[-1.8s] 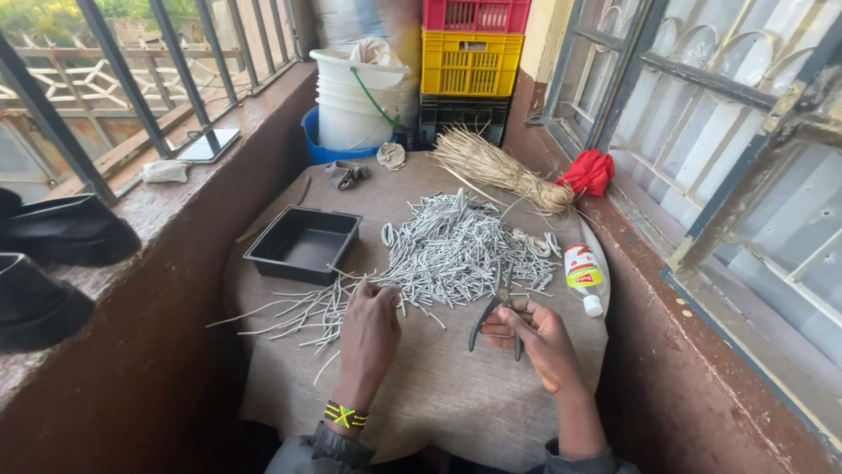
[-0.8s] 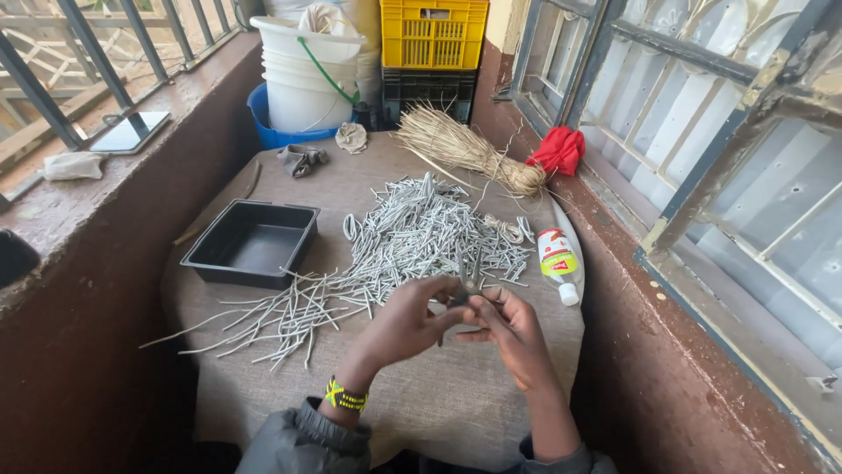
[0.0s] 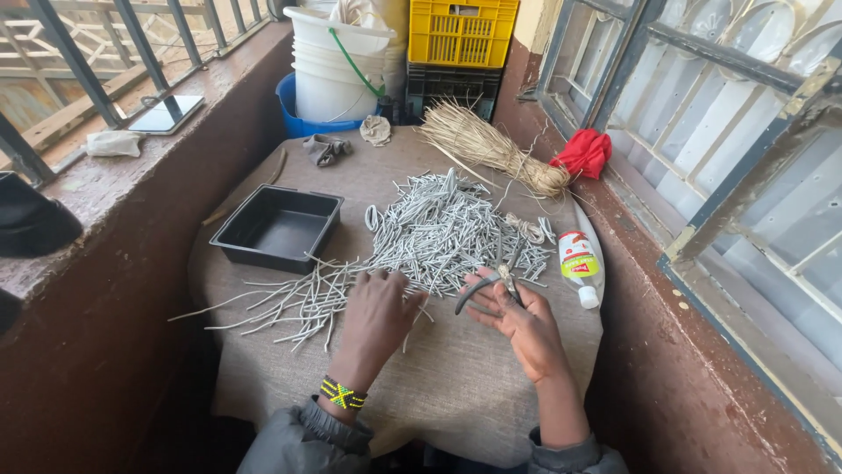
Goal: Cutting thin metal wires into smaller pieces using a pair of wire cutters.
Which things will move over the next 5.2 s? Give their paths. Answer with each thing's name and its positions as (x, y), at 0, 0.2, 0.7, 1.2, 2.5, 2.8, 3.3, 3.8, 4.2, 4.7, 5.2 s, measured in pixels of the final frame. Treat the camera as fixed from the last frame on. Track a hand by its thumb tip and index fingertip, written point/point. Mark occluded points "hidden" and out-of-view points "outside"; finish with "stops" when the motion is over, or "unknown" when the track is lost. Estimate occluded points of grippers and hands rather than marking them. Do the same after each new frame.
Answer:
dark-handled wire cutters: (503, 276) (487, 285) (474, 285) (473, 277) (443, 285) (456, 274) (446, 276) (449, 278) (449, 281) (455, 283) (444, 276)
long thin metal wire: (492, 211) (495, 211) (500, 216) (477, 191) (496, 221) stops
left hand: (424, 300)/(406, 294) (429, 296)/(423, 298) (430, 261)/(430, 260) (409, 262)/(413, 261) (429, 286)/(428, 280) (427, 286)/(428, 278) (427, 289)/(427, 281) (427, 290)/(426, 282) (424, 288)/(424, 282) (429, 286)/(428, 282) (419, 287)/(414, 289)
right hand: (495, 283)/(478, 270) (481, 294)/(464, 286) (476, 296)/(466, 297) (473, 285)/(466, 279) (444, 293)/(438, 276) (457, 287)/(457, 271) (452, 286)/(440, 307) (442, 282)/(450, 311) (435, 295)/(447, 314) (439, 287)/(456, 320) (443, 298)/(467, 325)

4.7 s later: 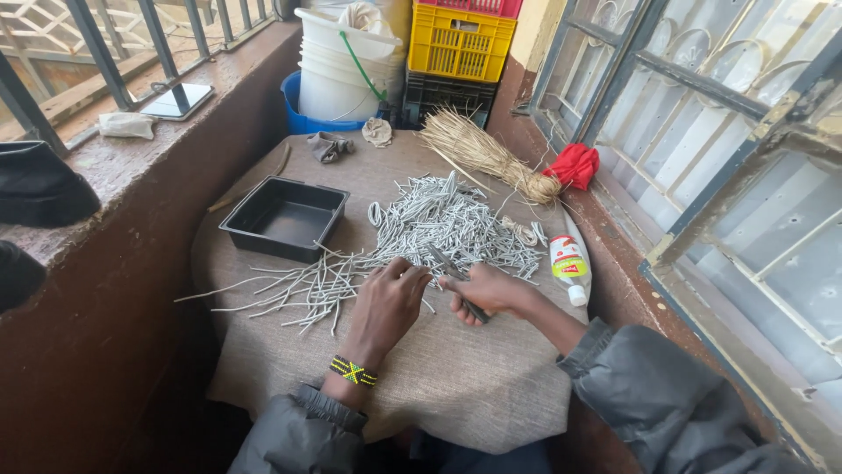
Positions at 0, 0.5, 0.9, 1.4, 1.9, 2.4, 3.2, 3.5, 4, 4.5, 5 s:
dark-handled wire cutters: (454, 275) (443, 269) (437, 256) (439, 249) (426, 257) (425, 261) (426, 262) (428, 262) (419, 253) stops
long thin metal wire: (496, 215) (494, 216) (489, 207) (485, 202) (469, 192) (461, 187) (461, 193) (470, 200) (458, 195) (474, 202) (469, 198)
left hand: (431, 276)/(430, 273) (419, 278)/(415, 280) (412, 266)/(408, 266) (422, 249)/(414, 257) (427, 269)/(410, 275) (420, 267)/(413, 278) (422, 269)/(412, 280) (419, 263)/(413, 273) (413, 257)/(418, 263) (409, 260)/(420, 266) (403, 263)/(414, 262)
right hand: (439, 278)/(453, 311) (441, 290)/(463, 316) (428, 282)/(447, 302) (431, 273)/(444, 292) (431, 275)/(447, 289) (427, 287)/(444, 297) (430, 281)/(445, 299) (441, 274)/(450, 290) (450, 278)/(426, 246) (433, 263)/(434, 282) (424, 262)/(432, 281)

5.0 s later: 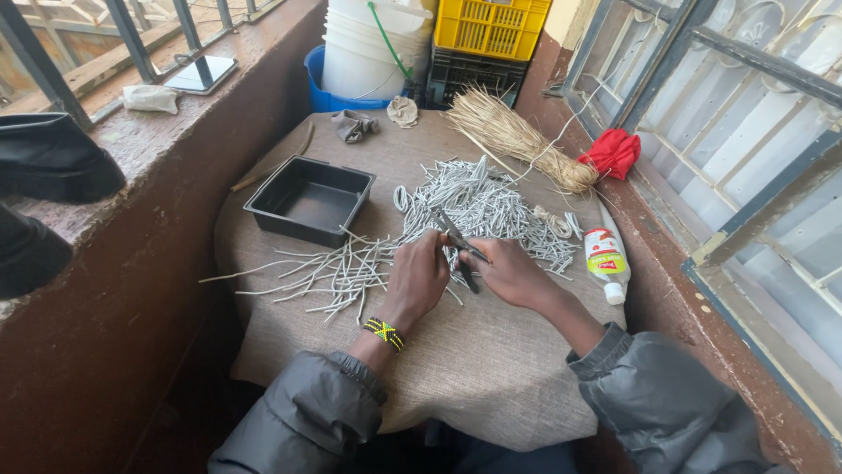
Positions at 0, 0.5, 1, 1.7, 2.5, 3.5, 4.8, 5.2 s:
dark-handled wire cutters: (457, 240) (449, 238) (438, 233) (446, 228) (436, 228) (432, 258) (453, 255) (450, 257)
long thin metal wire: (514, 183) (510, 180) (506, 182) (490, 174) (485, 165) (486, 165) (511, 179) (498, 175)
left hand: (440, 250)/(451, 249) (435, 247)/(436, 249) (436, 244)/(434, 257) (435, 240)/(435, 257) (428, 245)/(430, 262) (424, 287)/(428, 294) (435, 274)/(441, 277) (429, 272)/(437, 278)
right hand: (463, 250)/(470, 270) (460, 251)/(459, 260) (456, 248)/(455, 253) (450, 241)/(451, 238) (446, 252)/(459, 264) (440, 276)/(449, 297) (446, 265)/(455, 292) (454, 272)/(453, 261)

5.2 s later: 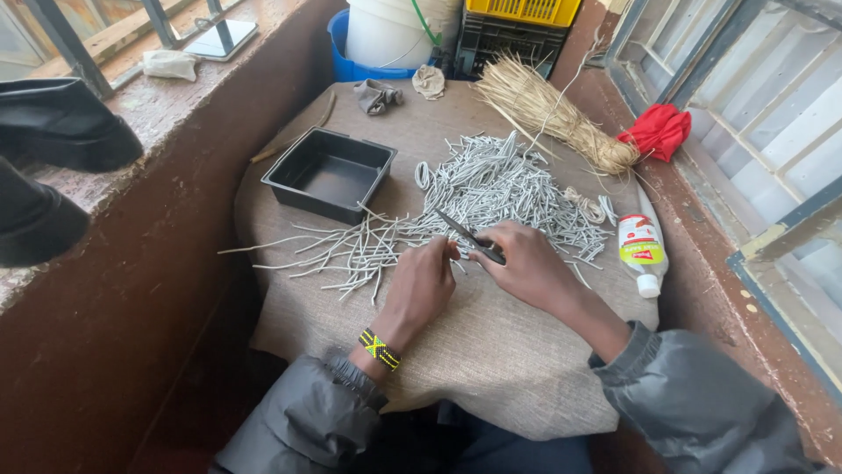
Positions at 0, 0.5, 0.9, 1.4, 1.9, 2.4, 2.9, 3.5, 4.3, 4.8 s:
dark-handled wire cutters: (471, 240) (471, 241) (471, 244) (490, 239) (487, 242) (498, 249) (519, 261) (513, 249) (495, 249) (498, 244)
long thin metal wire: (528, 153) (533, 155) (540, 153) (541, 172) (531, 180) (528, 174) (537, 181) (549, 189) stops
left hand: (448, 255)/(456, 261) (452, 257)/(459, 267) (453, 257)/(463, 265) (462, 260)/(464, 270) (456, 261)/(460, 273) (452, 256)/(457, 270) (456, 261)/(462, 268) (459, 268)/(465, 275) (461, 269)/(461, 277) (459, 272)/(459, 280)
right hand: (474, 256)/(474, 245) (482, 260)/(481, 253) (484, 259)/(474, 252) (496, 257)/(488, 235) (496, 252)/(489, 238) (513, 255)/(506, 244) (534, 260)/(513, 269) (522, 253)/(502, 257) (519, 253)/(494, 259) (495, 258)/(486, 268)

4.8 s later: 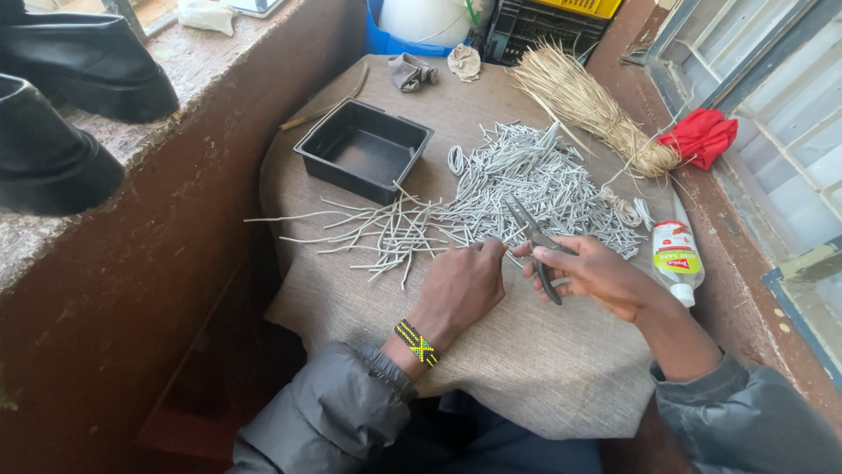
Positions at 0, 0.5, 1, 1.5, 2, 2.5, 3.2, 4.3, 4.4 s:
dark-handled wire cutters: (537, 238) (519, 232) (528, 233) (528, 230) (523, 227) (525, 226) (521, 219) (536, 249) (544, 255)
long thin metal wire: (605, 186) (578, 161) (594, 181) (594, 182) (586, 167) (594, 174) (593, 157) (615, 153) (607, 149)
left hand: (493, 263)/(491, 271) (487, 261)/(482, 260) (500, 262)/(489, 263) (489, 258)/(486, 260) (486, 251)/(485, 257) (493, 254)/(486, 263) (493, 247)/(489, 260) (484, 249)/(489, 254) (465, 245)/(473, 248)
right hand: (533, 253)/(520, 262) (497, 240)/(504, 275) (507, 233)/(527, 274) (507, 236)/(517, 279) (491, 250)/(512, 276) (506, 249)/(530, 279) (507, 242)/(526, 273) (538, 265)/(532, 230) (542, 269)/(537, 237)

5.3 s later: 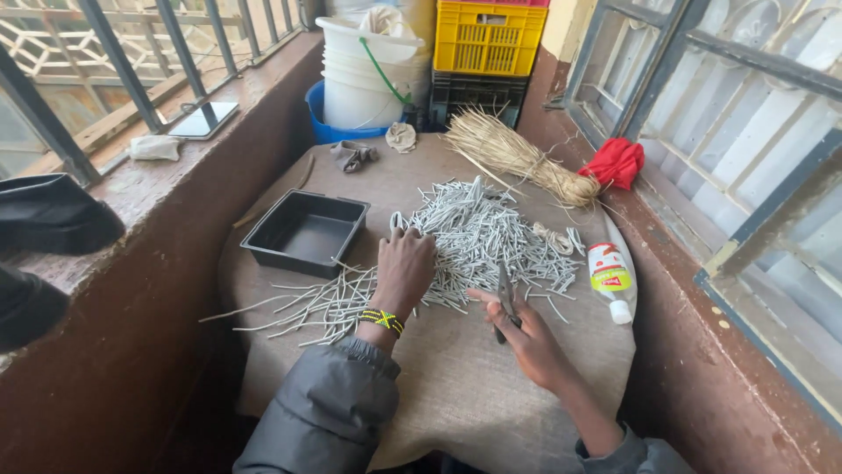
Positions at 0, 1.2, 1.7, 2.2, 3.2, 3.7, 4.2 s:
dark-handled wire cutters: (505, 298) (500, 278) (504, 265) (473, 275) (477, 283) (472, 277) (465, 278)
long thin metal wire: (508, 188) (514, 225) (518, 232) (529, 236) (520, 239) (515, 233) (510, 228)
left hand: (431, 258)/(428, 255) (387, 285)/(398, 277) (402, 286)/(413, 286) (459, 268)/(465, 282) (451, 267)/(460, 306) (441, 272)/(452, 307) (432, 270)/(441, 310)
right hand: (492, 300)/(473, 290) (500, 297)/(506, 306) (489, 267)/(482, 285) (464, 282)/(463, 293) (465, 294)/(466, 309) (458, 285)/(472, 321) (456, 283)/(471, 316)

